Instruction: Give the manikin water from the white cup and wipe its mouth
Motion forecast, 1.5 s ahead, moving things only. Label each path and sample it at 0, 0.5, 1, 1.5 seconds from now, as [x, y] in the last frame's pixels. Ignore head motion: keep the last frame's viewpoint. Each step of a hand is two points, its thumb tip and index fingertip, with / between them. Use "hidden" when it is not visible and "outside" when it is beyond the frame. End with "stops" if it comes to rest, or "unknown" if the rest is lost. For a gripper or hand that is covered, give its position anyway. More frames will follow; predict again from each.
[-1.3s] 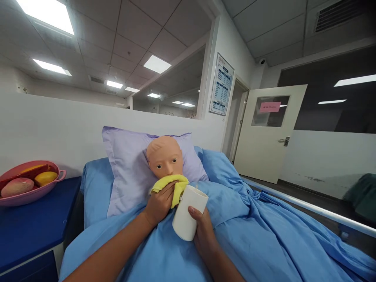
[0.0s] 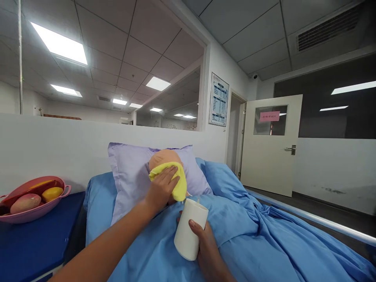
yellow cloth: [174, 178] [168, 196] [174, 191] [165, 201]
white cup: [190, 230] [190, 228] [198, 224] [195, 225]
left hand: [175, 183]/[180, 178] [180, 208]/[187, 198] [185, 200]/[191, 193] [177, 212]/[184, 206]
right hand: [190, 217]/[186, 212] [191, 217]/[188, 210] [197, 214]/[199, 208] [190, 216]/[194, 209]

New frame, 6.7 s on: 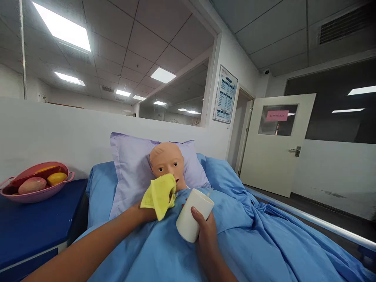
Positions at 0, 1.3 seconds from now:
yellow cloth: [160, 195] [125, 234]
white cup: [194, 215] [182, 221]
left hand: [166, 195]/[166, 194] [112, 236]/[102, 222]
right hand: [191, 205]/[193, 201] [178, 207]/[178, 208]

